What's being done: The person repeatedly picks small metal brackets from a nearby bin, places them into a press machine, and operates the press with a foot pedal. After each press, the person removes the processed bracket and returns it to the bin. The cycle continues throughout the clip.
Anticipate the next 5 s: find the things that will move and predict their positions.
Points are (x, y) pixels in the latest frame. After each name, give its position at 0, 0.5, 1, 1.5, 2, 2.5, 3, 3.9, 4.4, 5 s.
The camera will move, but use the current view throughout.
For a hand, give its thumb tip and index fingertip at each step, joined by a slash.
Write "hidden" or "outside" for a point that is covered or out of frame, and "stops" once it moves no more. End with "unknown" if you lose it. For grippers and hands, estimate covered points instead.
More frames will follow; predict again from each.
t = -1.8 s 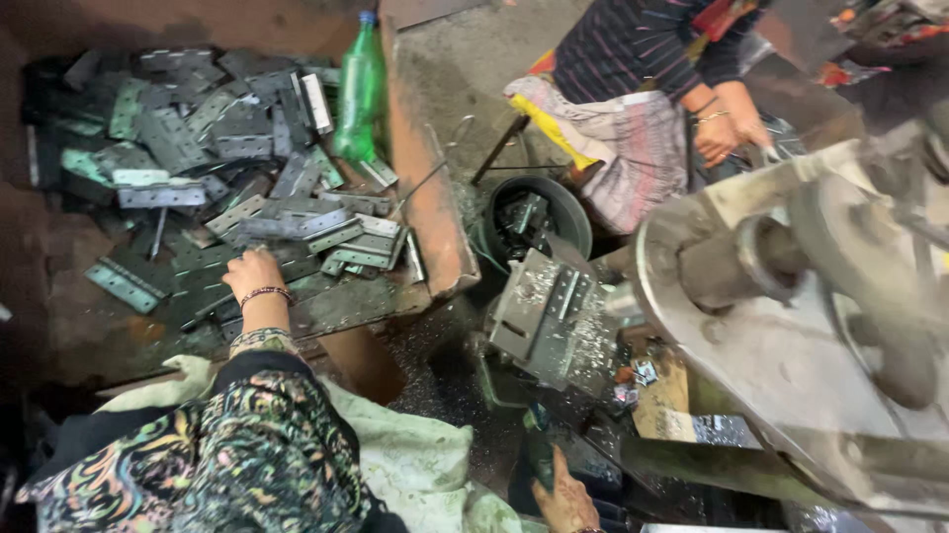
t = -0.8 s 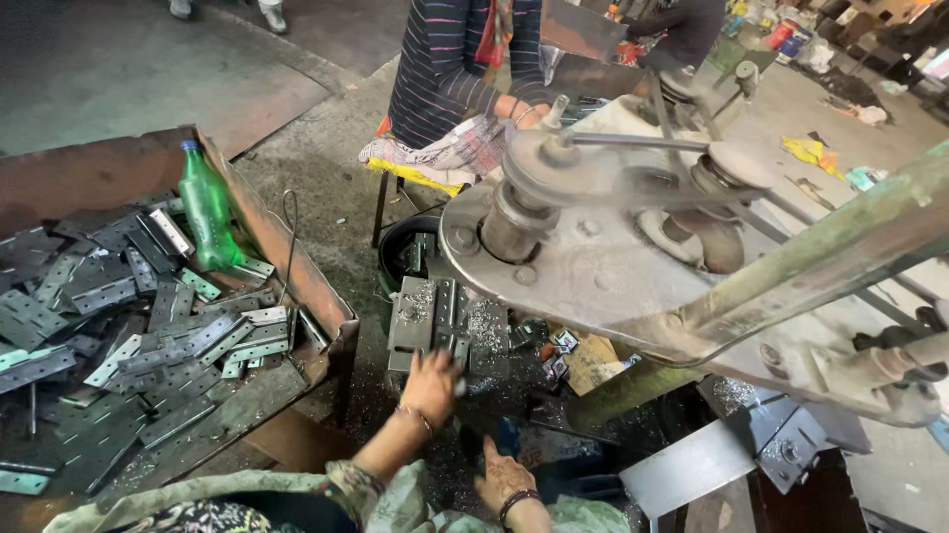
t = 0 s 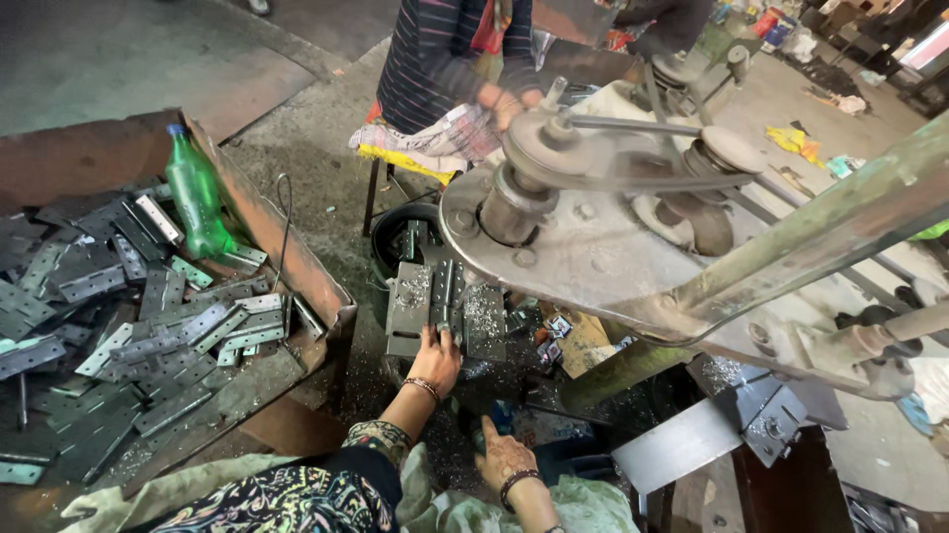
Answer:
steel hinge bracket: (445, 318) (444, 307) (440, 304) (444, 300) (446, 300) (444, 295) (441, 285) (444, 285) (448, 286) (446, 346)
machine lever with dark grip: (473, 429) (464, 466) (477, 422) (470, 458) (472, 460) (478, 456) (480, 436) (481, 429) (468, 467) (474, 426)
left hand: (455, 356)/(449, 340) (452, 350)/(453, 333) (449, 346)/(442, 339) (448, 338)/(447, 324) (447, 327)/(443, 317) (450, 329)/(443, 320) (448, 315)/(446, 303) (447, 318)/(441, 304) (446, 319)/(440, 309) (438, 384)/(434, 372)
right hand: (478, 461)/(489, 416) (470, 484)/(491, 433) (474, 467)/(486, 424) (473, 475)/(496, 425) (477, 472)/(498, 431) (479, 485)/(497, 441) (475, 477)/(488, 437) (480, 471)/(494, 442) (470, 470)/(494, 432) (476, 459)/(490, 425)

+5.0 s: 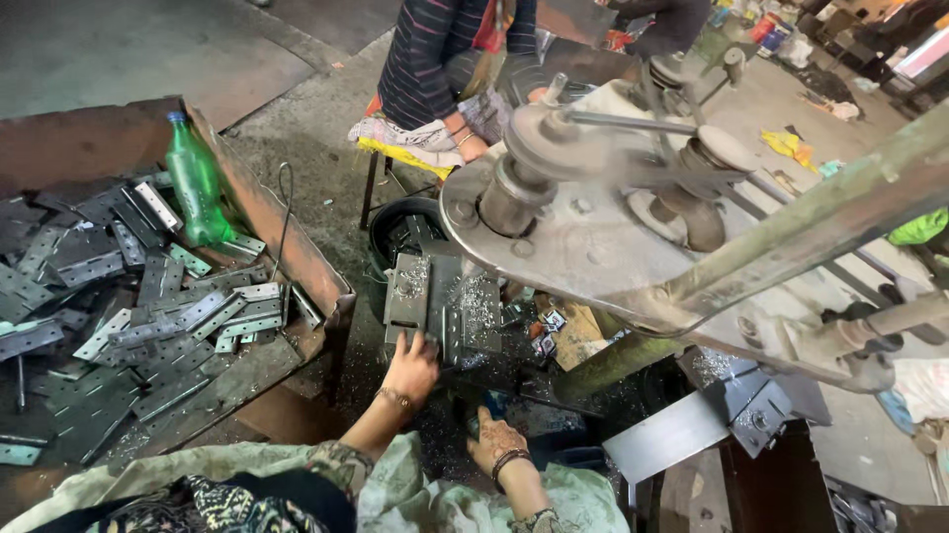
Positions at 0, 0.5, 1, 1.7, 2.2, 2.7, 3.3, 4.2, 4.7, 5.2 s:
steel hinge bracket: (442, 338) (446, 327) (456, 328) (446, 320) (438, 309) (440, 297) (443, 288) (446, 275) (327, 286) hidden
machine lever with dark grip: (469, 416) (471, 391) (464, 395) (472, 438) (473, 431) (474, 438) (475, 426) (466, 454) (497, 426) (505, 433)
left hand: (433, 375)/(429, 363) (430, 345)/(431, 329) (423, 329)/(412, 309) (445, 351)/(439, 341) (440, 342)/(437, 330) (441, 330)/(438, 318) (444, 321)/(440, 313) (449, 311)/(447, 303) (325, 281)/(318, 268) (184, 365)/(191, 361)
right hand: (470, 449)/(484, 416) (469, 390)/(486, 370) (482, 341)/(486, 330) (473, 461)/(490, 418) (470, 473)/(483, 431) (469, 475)/(483, 431) (471, 467)/(483, 426) (467, 474)/(491, 434) (490, 456)/(503, 413) (509, 455)/(517, 410)

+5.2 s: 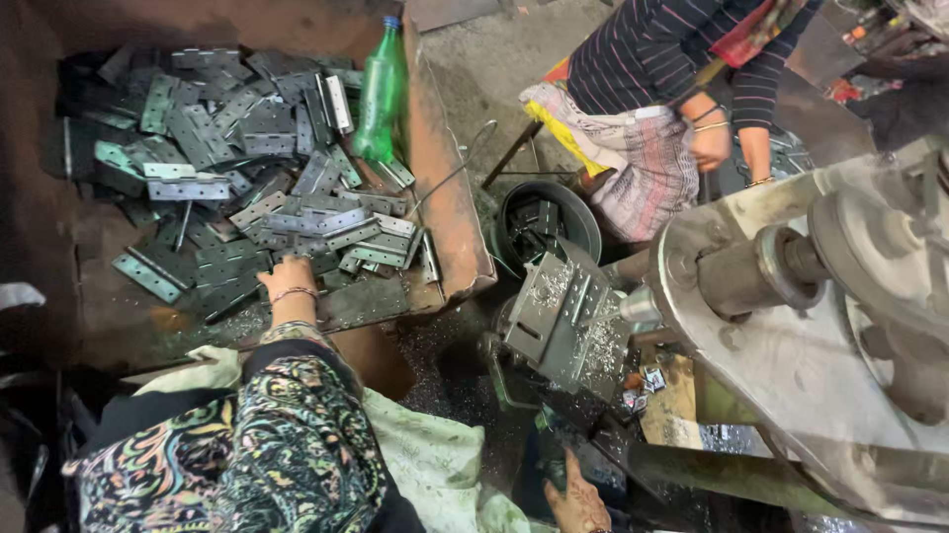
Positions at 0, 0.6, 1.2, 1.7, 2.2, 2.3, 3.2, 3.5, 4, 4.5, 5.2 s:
steel hinge bracket: hidden (310, 262) (379, 198) (544, 345) (542, 341) (541, 337) (538, 322) (546, 310) (546, 304) (552, 301) (555, 297)
machine lever with dark grip: (553, 462) (547, 463) (542, 466) (528, 441) (526, 435) (524, 435) (499, 460) (516, 447) (523, 442) (512, 455) (524, 443)
left hand: (302, 259)/(307, 257) (311, 257)/(331, 243) (377, 195)/(369, 172) (531, 323)/(546, 306) (524, 381)/(540, 358) (522, 376)/(538, 355) (519, 353)/(536, 337) (529, 338)/(530, 328) (535, 334)/(531, 322) (534, 334)/(536, 317) (544, 320)/(541, 308)
right hand: (547, 485)/(573, 444) (538, 490)/(566, 446) (534, 491)/(560, 448) (515, 471)/(544, 431) (511, 464)/(540, 426) (512, 463)/(540, 425) (494, 477)/(528, 446) (493, 479)/(522, 446) (499, 475)/(527, 444) (498, 479)/(534, 440) (501, 479)/(529, 448)

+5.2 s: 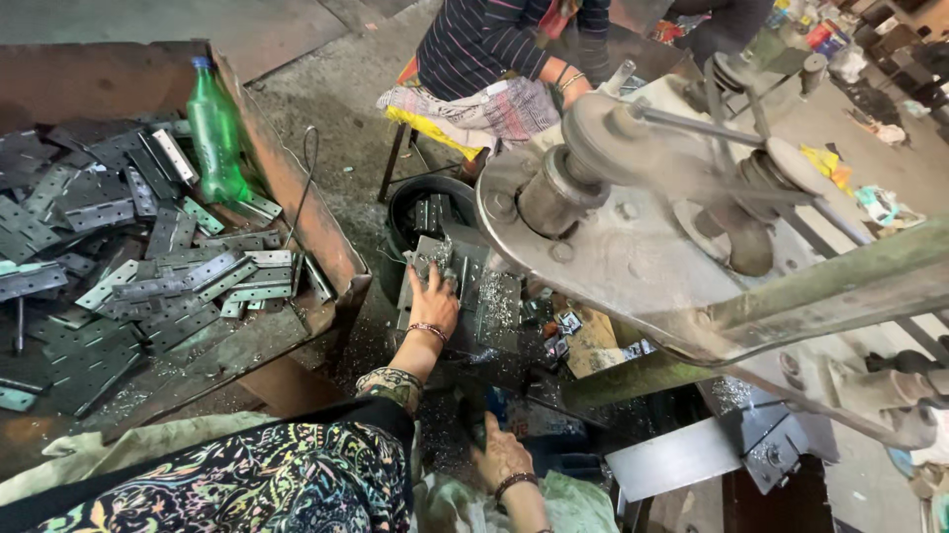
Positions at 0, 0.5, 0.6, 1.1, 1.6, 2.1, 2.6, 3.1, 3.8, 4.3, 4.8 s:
steel hinge bracket: (458, 278) (459, 274) (461, 271) (465, 265) (458, 333) (463, 341) (460, 321) (455, 310) (454, 303) (455, 295) (456, 283)
machine lever with dark grip: (473, 423) (466, 443) (475, 433) (460, 448) (468, 421) (467, 404) (467, 404) (471, 417) (468, 430) stops
left hand: (454, 303)/(450, 293) (456, 299)/(455, 286) (457, 298)/(456, 286) (457, 290)/(457, 279) (427, 368)/(433, 349) (442, 328)/(430, 323) (433, 306)/(427, 285) (452, 344)/(447, 333) (456, 340)/(450, 330) (453, 331)/(449, 323) (451, 319)/(449, 309)
right hand: (464, 465)/(483, 426) (459, 469)/(484, 425) (461, 469)/(482, 428) (460, 464)/(487, 419) (467, 446)/(488, 411) (488, 368)/(502, 353) (483, 345)/(485, 332) (462, 433)/(484, 398) (464, 467)/(484, 424) stops

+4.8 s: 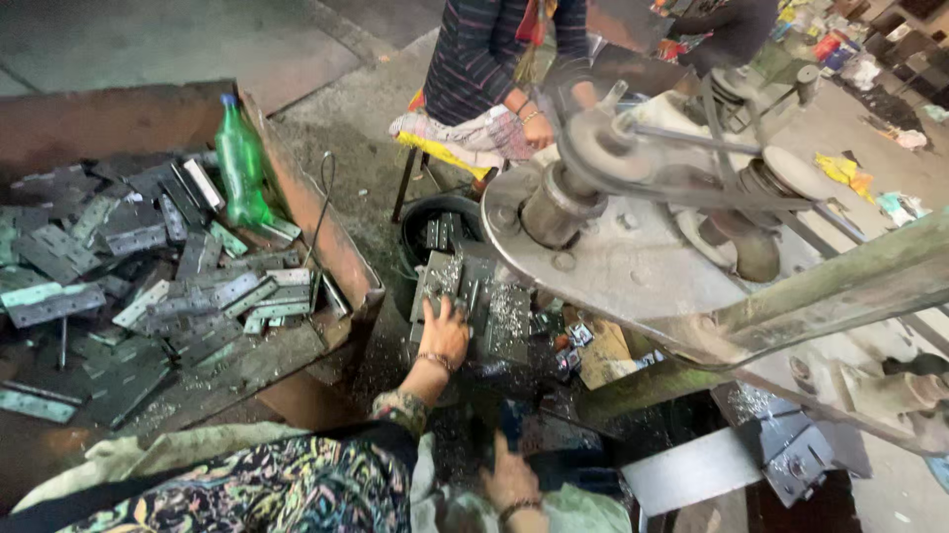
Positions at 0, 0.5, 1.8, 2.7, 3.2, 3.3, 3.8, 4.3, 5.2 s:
steel hinge bracket: (208, 298) (208, 298) (208, 298) (229, 305) (466, 334) (464, 329) (463, 309) (465, 302) (468, 292)
machine lever with dark grip: (483, 443) (473, 461) (526, 435) (507, 441) (485, 425) (481, 424) (472, 464) (481, 451) (477, 455)
left hand: (463, 334)/(462, 323) (467, 322)/(465, 315) (217, 329)/(205, 320) (246, 303)/(203, 301) (471, 378)/(474, 356) (468, 374)/(470, 355) (462, 356)/(456, 349) (460, 337)/(459, 324) (462, 324)/(460, 315)
right hand: (477, 478)/(498, 438) (475, 480)/(497, 438) (536, 461)/(536, 411) (511, 468)/(518, 422) (485, 455)/(498, 410) (482, 454)/(496, 409) (477, 468)/(504, 426) (469, 485)/(492, 441) (476, 477)/(501, 437)

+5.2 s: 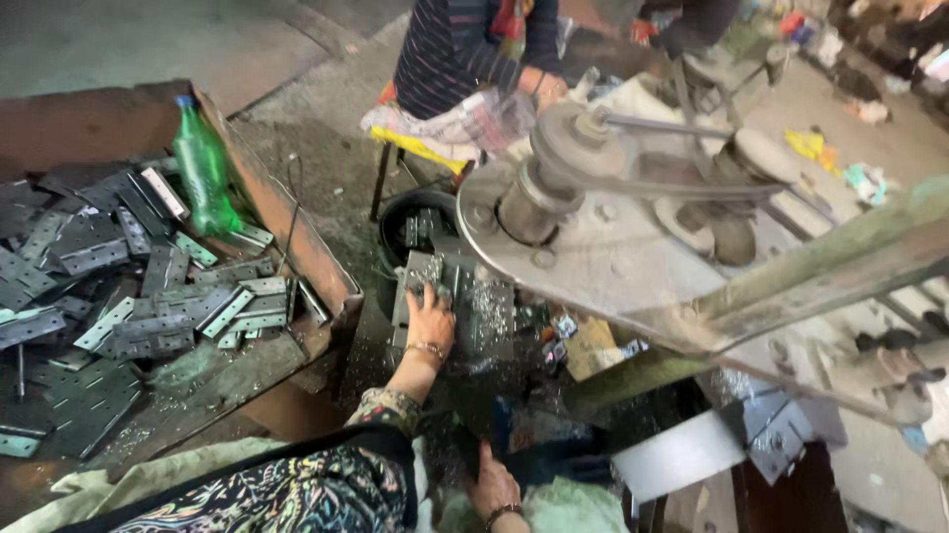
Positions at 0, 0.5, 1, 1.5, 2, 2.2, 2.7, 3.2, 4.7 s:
steel hinge bracket: (451, 289) (452, 286) (455, 280) (452, 288) (451, 341) (447, 340) (462, 334) (450, 319) (453, 287)
machine lever with dark grip: (469, 452) (464, 460) (466, 461) (473, 436) (473, 432) (479, 406) (469, 404) (477, 433) (467, 457)
left hand: (447, 322)/(444, 313) (446, 327)/(443, 317) (451, 309)/(449, 297) (445, 324)/(443, 309) (436, 375)/(439, 359) (436, 354)/(443, 335) (429, 325)/(427, 299) (454, 357)/(445, 349) (453, 321)/(451, 310)
right hand: (469, 473)/(491, 431) (463, 480)/(490, 432) (463, 478)/(485, 435) (469, 473)/(486, 432) (474, 450)/(494, 411) (481, 409)/(495, 379) (483, 368)/(487, 349) (466, 447)/(482, 408) (464, 479)/(484, 436)

